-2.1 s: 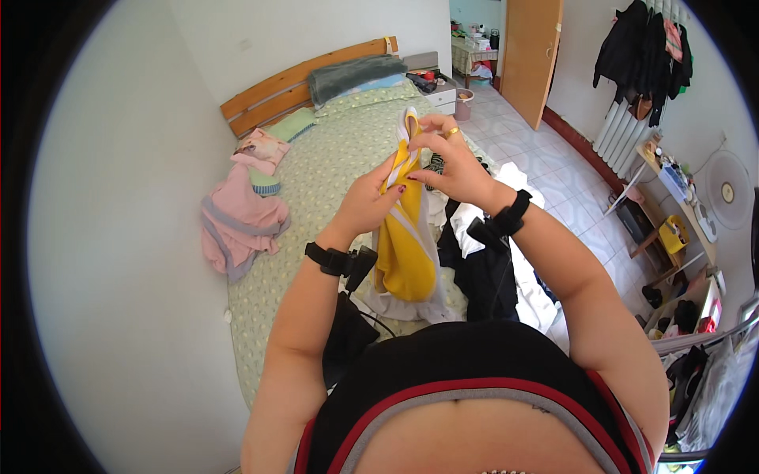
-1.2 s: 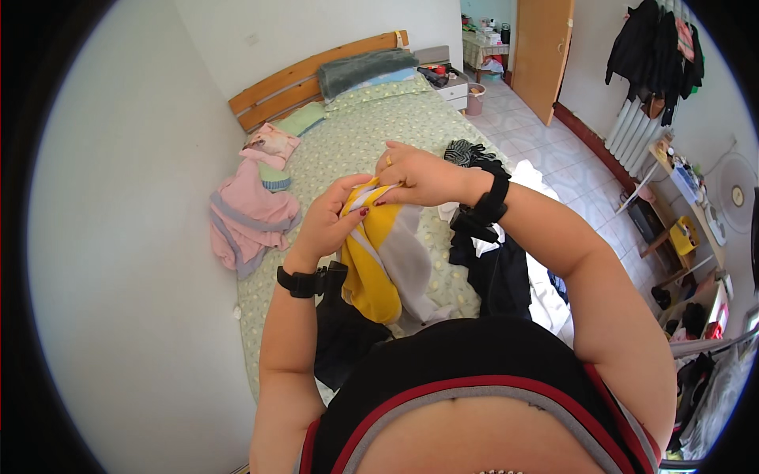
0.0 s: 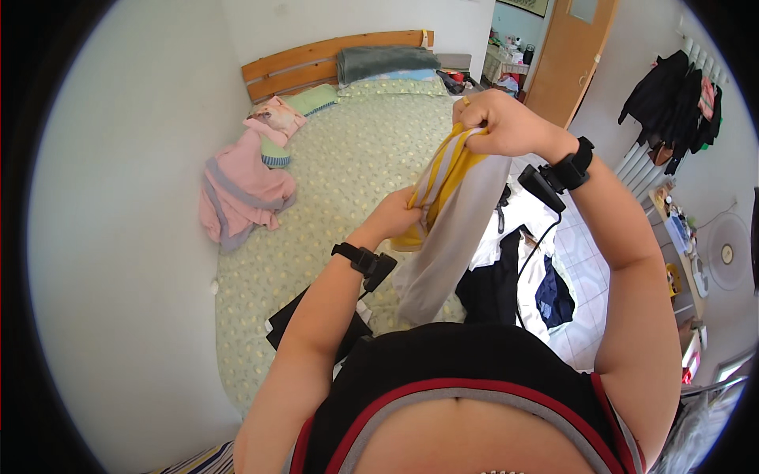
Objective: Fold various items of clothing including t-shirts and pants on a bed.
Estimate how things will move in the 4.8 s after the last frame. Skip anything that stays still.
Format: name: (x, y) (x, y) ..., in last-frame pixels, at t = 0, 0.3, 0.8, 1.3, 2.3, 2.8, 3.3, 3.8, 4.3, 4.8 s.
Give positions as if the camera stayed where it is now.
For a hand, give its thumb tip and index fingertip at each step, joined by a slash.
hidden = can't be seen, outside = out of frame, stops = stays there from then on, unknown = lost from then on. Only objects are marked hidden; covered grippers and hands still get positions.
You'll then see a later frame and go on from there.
yellow and grey t-shirt: (453, 207) (452, 212) (443, 197) (381, 131) (405, 289) (406, 298) (415, 332) (413, 309) stops
white garment: (503, 223) (503, 223) (503, 223) (503, 223) (503, 223) (503, 223) (503, 223) (503, 223) (503, 223) (567, 204)
left hand: (418, 212)/(429, 200) (380, 206)/(401, 192) (334, 197)/(338, 195) (264, 139)/(262, 124) (409, 347)/(418, 319) (415, 371)/(416, 361) (409, 380)/(408, 382) (406, 353)/(401, 341) (412, 332)/(406, 320) (441, 303)/(437, 287)
right hand: (470, 140)/(486, 128) (511, 142)/(516, 137) (490, 127)/(496, 122) (507, 77)/(502, 59) (470, 363)/(470, 360) (439, 299)/(431, 284) (455, 364)/(451, 364) (443, 325)/(445, 311) (501, 234)/(500, 210) (501, 243)/(503, 226)

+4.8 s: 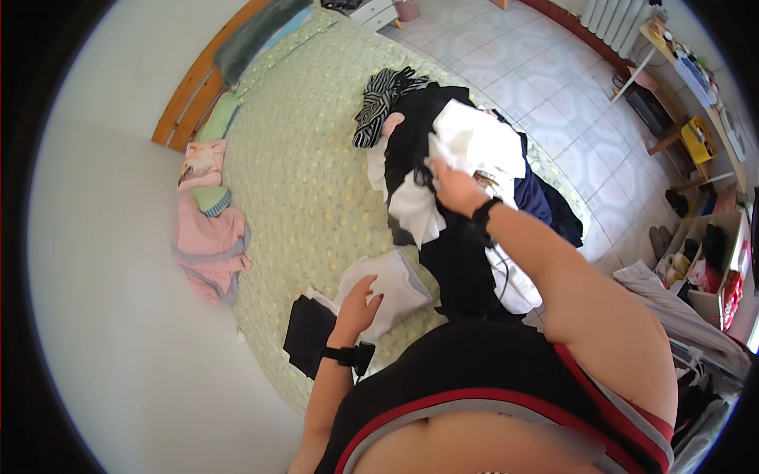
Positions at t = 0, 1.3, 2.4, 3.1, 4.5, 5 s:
white garment: (448, 160) (345, 245) (323, 213) (307, 264) (238, 304) (313, 344)
left hand: (384, 297)/(376, 277) (297, 210)/(289, 187) (254, 225)/(261, 210) (271, 227)/(268, 214) (250, 277)/(256, 248) (283, 358)/(296, 306)
right hand: (441, 185)/(435, 161) (384, 209)/(380, 174) (290, 144)/(280, 125) (275, 213)/(268, 193) (173, 304)/(190, 285) (311, 220)/(326, 217)

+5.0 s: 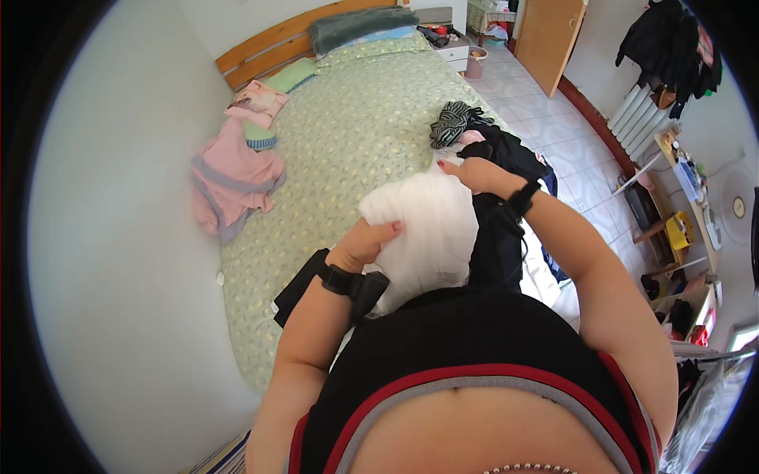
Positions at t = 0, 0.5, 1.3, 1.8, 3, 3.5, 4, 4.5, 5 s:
white garment: (423, 233) (399, 208) (414, 265) (411, 273) stops
black sheer garment: (496, 243) (496, 243) (496, 243) (544, 174) (599, 170) (567, 191) (553, 180) (490, 126) (488, 184)
left hand: (402, 227)/(417, 196) (345, 124)/(377, 133) (405, 295)/(396, 268) (428, 286)/(420, 261) (453, 136)/(457, 127) (472, 126)/(476, 122) (478, 207)/(471, 176) (363, 117)/(356, 109) (411, 104)/(426, 114)
right hand: (444, 148)/(441, 158) (413, 204)/(403, 188) (423, 302)/(425, 298) (501, 216)/(510, 201) (627, 145)/(626, 128) (553, 122)/(578, 102) (487, 84)/(478, 81) (573, 6)/outside (476, 121)/(472, 135)

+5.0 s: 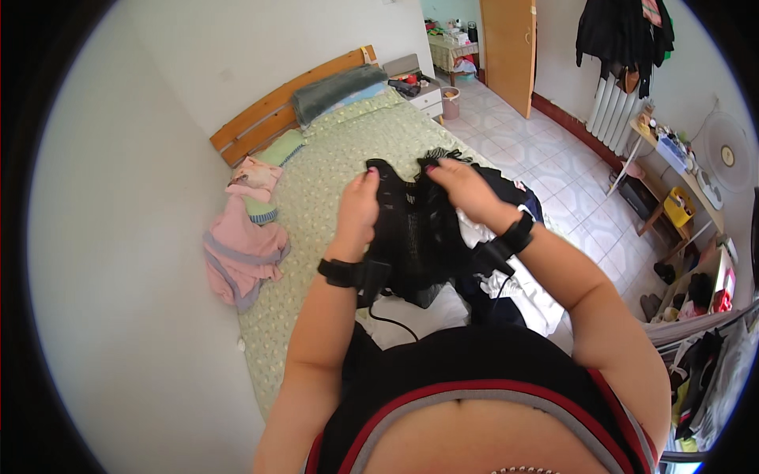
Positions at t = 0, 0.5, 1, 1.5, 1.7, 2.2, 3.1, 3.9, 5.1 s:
black sheer garment: (412, 235) (408, 255) (388, 196) (398, 189) (398, 190) (413, 196) (390, 225) (379, 271) (433, 278)
left hand: (372, 170)/(388, 175) (391, 211)/(398, 195) (381, 222)/(350, 183) (342, 222)/(344, 210) (405, 227)/(391, 218) (364, 255)/(369, 246) (378, 289)/(403, 274) (310, 256)/(333, 238) (398, 287)/(401, 282)
right hand: (431, 171)/(431, 184) (407, 211)/(399, 175) (334, 96)/(327, 76) (351, 73)/(359, 58) (340, 67)/(356, 56) (414, 61)/(423, 65) (409, 83)/(394, 81) (438, 289)/(427, 279) (492, 227)/(493, 214)

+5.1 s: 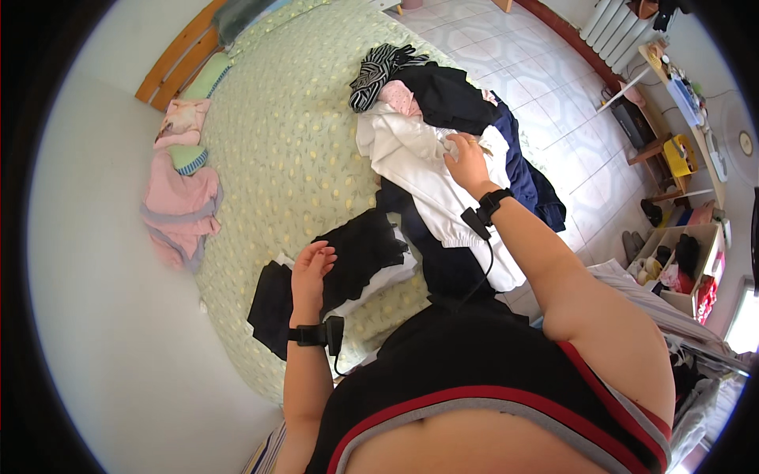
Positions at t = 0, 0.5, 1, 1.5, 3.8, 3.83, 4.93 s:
black t-shirt: (446, 96) (442, 90) (454, 141) (465, 158) (244, 156) (228, 138) (238, 326)
left hand: (321, 251)/(326, 243) (370, 271)/(370, 259) (418, 229)/(414, 198) (420, 202)/(426, 190) (258, 212)/(245, 176) (258, 214)/(247, 180) (232, 263)/(229, 219)
right hand: (447, 156)/(449, 137) (447, 120)/(440, 114) (464, 230)/(451, 221) (484, 223)/(481, 207) unknown

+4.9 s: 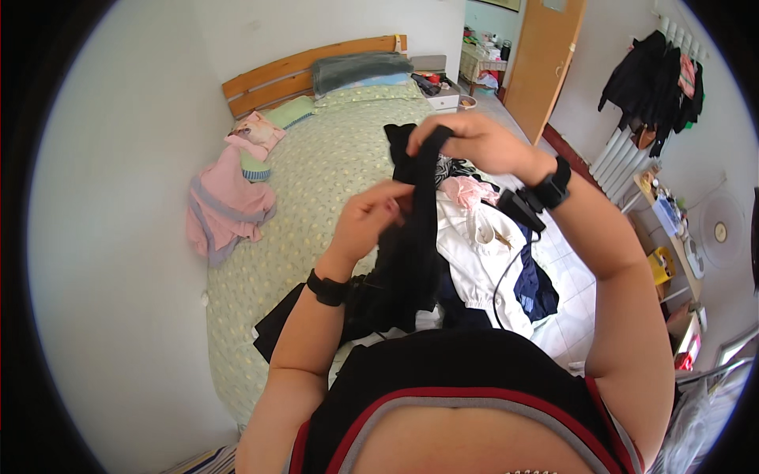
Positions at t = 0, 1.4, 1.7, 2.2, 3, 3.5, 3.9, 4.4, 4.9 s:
black t-shirt: (412, 231) (424, 210) (444, 210) (462, 186) (352, 155) (374, 274) (390, 297) (384, 291) (361, 285)
left hand: (404, 206)/(407, 185) (380, 257)/(387, 234) (412, 263)/(411, 252) (444, 261)/(446, 238) (225, 176)/(225, 164) (325, 353)/(332, 348) (351, 315)/(362, 314) (394, 340)/(387, 310) (381, 333)/(376, 328)
right hand: (437, 152)/(421, 151) (447, 110)/(447, 96) (475, 108)/(474, 96) (472, 110)/(475, 98) (398, 44)/(407, 33) (473, 282)/(465, 275) (471, 341)/(465, 335) (459, 319)/(454, 314) (406, 278)/(401, 262)

